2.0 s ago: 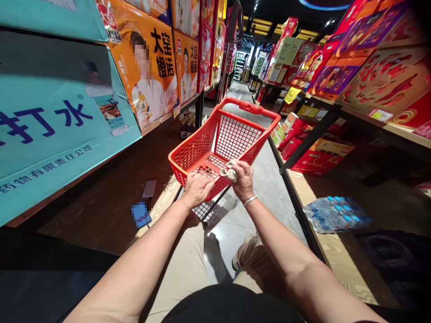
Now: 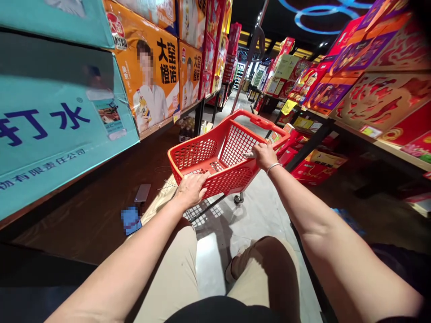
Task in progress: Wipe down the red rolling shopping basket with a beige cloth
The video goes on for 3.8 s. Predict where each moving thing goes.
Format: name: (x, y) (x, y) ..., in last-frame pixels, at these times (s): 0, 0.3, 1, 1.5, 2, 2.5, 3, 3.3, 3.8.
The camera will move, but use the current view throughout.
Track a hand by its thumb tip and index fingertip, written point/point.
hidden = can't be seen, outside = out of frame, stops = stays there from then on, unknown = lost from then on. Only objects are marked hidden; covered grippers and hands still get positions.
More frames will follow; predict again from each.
red rolling shopping basket: (222, 159) (222, 157) (223, 157) (224, 157) (231, 163) (237, 164) stops
beige cloth: (252, 153) (220, 166) (219, 166) (269, 143) (247, 166) (235, 176) (270, 183) (234, 189) (275, 177)
left hand: (205, 189)/(209, 175) (214, 186)/(214, 170) (213, 185)/(215, 171) (213, 186)/(214, 172) (212, 189)/(214, 174) (222, 187)/(226, 171) stops
right hand: (252, 154)/(251, 154) (226, 166)/(227, 166) (228, 166)/(227, 165) (269, 148)/(268, 146) (254, 164)/(249, 162) (237, 178)/(232, 172) (266, 185)/(262, 183) (238, 189)/(233, 185) (275, 179)/(275, 171)

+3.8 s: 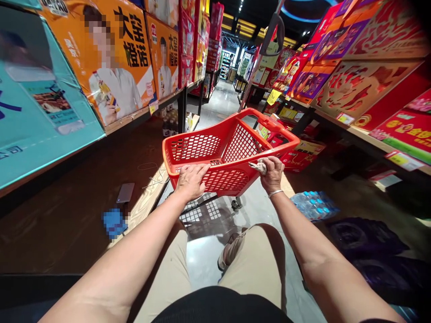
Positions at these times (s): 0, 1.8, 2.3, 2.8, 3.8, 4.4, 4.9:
beige cloth: (260, 167) (220, 182) (245, 190) (232, 170) (283, 140) (246, 153) (217, 164)
right hand: (259, 169)/(260, 161) (213, 185)/(221, 176) (241, 190)/(249, 191) (229, 177)/(235, 166) (285, 148)/(286, 139) (247, 158)/(245, 159) (221, 167)/(219, 164)

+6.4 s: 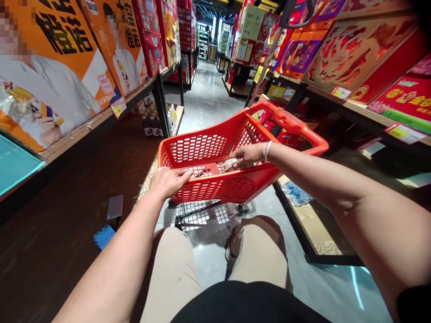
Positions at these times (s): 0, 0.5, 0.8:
beige cloth: (232, 163) (260, 159) (259, 163)
left hand: (191, 171)/(187, 172) (196, 176)/(189, 183) (216, 198)/(208, 204)
right hand: (233, 170)/(229, 169) (261, 164)/(256, 160) (261, 170)/(258, 165)

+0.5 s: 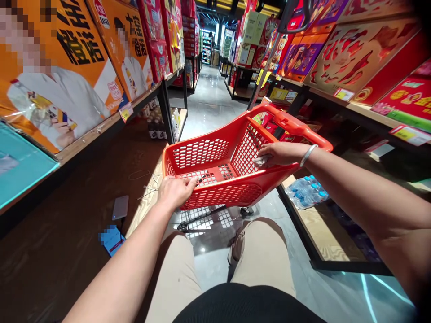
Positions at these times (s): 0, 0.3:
left hand: (198, 177)/(191, 184) (218, 199)/(211, 205)

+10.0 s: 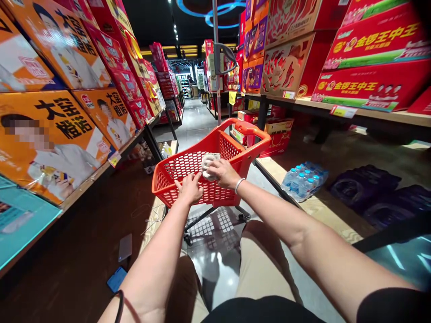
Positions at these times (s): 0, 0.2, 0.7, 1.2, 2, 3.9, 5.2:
red rolling shopping basket: (207, 168) (208, 168) (207, 167) (203, 166) (197, 169) (175, 182) (175, 180)
beige cloth: (210, 166) (241, 148) (234, 151) (223, 182) (219, 168) hidden hidden
left hand: (203, 186)/(202, 174) (202, 185)/(199, 174) (205, 174)/(205, 164) (207, 169)/(213, 161) (203, 167)/(209, 165) (202, 189)/(201, 175) (204, 188)/(204, 175)
right hand: (214, 175)/(207, 173) (241, 156)/(235, 153) (233, 162)/(228, 159) (222, 189)/(221, 189) (219, 181)/(213, 178) unknown

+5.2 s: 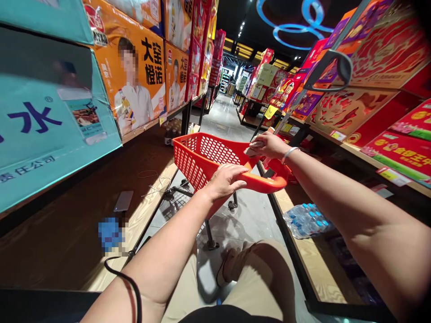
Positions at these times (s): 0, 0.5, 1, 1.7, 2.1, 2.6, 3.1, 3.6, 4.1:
red rolling shopping basket: (221, 163) (217, 163) (215, 163) (227, 167) (235, 166) (238, 167) (244, 164) (251, 168) (251, 169)
beige cloth: hidden (245, 162) (254, 151) (275, 156) (279, 170) (270, 180) (214, 192) (294, 178) (298, 159)
left hand: (246, 184)/(250, 172) (244, 182)/(245, 172) (248, 187)/(239, 173) (243, 182)/(232, 173) (241, 180)/(229, 172) (239, 179)/(229, 171) (231, 170)/(230, 170) (243, 169)/(236, 169) (251, 189)/(242, 181)

